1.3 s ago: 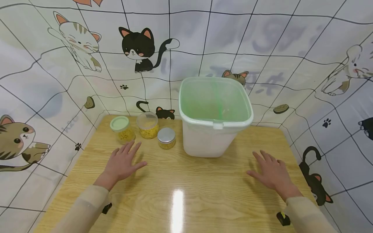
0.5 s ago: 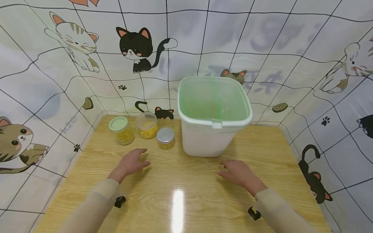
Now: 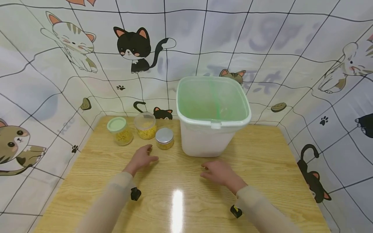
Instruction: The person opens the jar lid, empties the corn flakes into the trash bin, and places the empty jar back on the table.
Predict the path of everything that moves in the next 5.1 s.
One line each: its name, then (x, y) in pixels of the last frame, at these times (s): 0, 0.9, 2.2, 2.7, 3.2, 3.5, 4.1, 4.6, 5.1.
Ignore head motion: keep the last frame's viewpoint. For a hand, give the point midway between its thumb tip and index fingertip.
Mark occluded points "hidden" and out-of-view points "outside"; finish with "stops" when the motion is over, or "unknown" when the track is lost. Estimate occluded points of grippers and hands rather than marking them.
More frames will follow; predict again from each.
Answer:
small clear screw-top jar: (165, 142) (165, 140) (164, 147) (166, 156) (175, 165) (179, 166) (183, 167) stops
silver metal jar lid: (164, 135) (165, 135) (166, 143) (169, 153) (179, 163) (185, 164) (190, 164) stops
left hand: (157, 151) (165, 142) (166, 148) (168, 159) (177, 167) (182, 168) (188, 168) stops
right hand: (204, 171) (195, 172) (194, 171) (195, 168) (191, 166) (189, 166) (191, 166) stops

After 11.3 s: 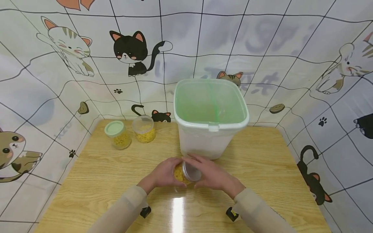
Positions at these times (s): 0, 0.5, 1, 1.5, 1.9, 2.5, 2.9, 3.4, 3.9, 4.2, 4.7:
silver metal jar lid: (192, 170) (193, 170) (192, 171) (193, 171) (193, 169) (191, 170) (192, 170) (197, 169) (208, 170) (221, 169) (239, 162)
left hand: (189, 173) (190, 174) (189, 174) (190, 174) (190, 174) (188, 173) (187, 174) (185, 174) (183, 173) stops
right hand: (190, 172) (191, 169) (189, 173) (196, 164) (192, 168) (191, 172) (191, 172) (195, 171) (207, 171) (220, 170) (239, 160)

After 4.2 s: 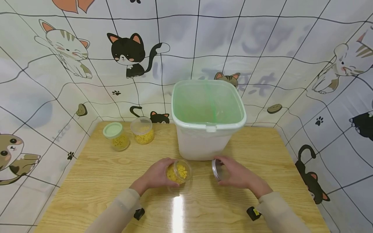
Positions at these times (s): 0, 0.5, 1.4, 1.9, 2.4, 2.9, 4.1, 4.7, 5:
small clear screw-top jar: (179, 172) (177, 171) (176, 170) (174, 169) (171, 166) (160, 152) (151, 102) (163, 94) (170, 90)
silver metal jar lid: (219, 170) (237, 162) (241, 165) (243, 167) stops
left hand: (181, 174) (179, 173) (178, 172) (176, 171) (172, 168) (163, 153) (154, 103) (165, 94) (171, 90)
right hand: (218, 171) (237, 160) (244, 165) (247, 169) (251, 166) (247, 145) (245, 110) (242, 114) (245, 109)

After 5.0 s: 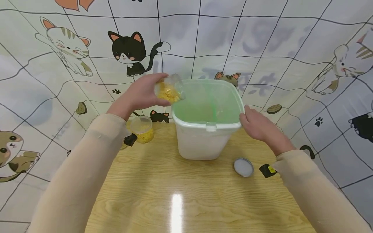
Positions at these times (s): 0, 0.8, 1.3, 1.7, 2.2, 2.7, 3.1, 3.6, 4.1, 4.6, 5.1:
small clear screw-top jar: (170, 89) (175, 90) (177, 91) (178, 92) (178, 90) (179, 91) (181, 92) (183, 93) (185, 94) (186, 95) (188, 95)
left hand: (171, 90) (176, 90) (178, 91) (179, 90) (179, 88) (180, 87) (181, 88) (182, 90) (183, 90) stops

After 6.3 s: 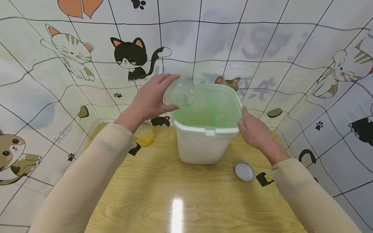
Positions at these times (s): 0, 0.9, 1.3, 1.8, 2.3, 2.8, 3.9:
small clear screw-top jar: (180, 93) (152, 100) (150, 123) (159, 146) (162, 150) stops
left hand: (181, 93) (154, 103) (152, 125) (160, 147) (163, 153) (164, 154) (144, 144)

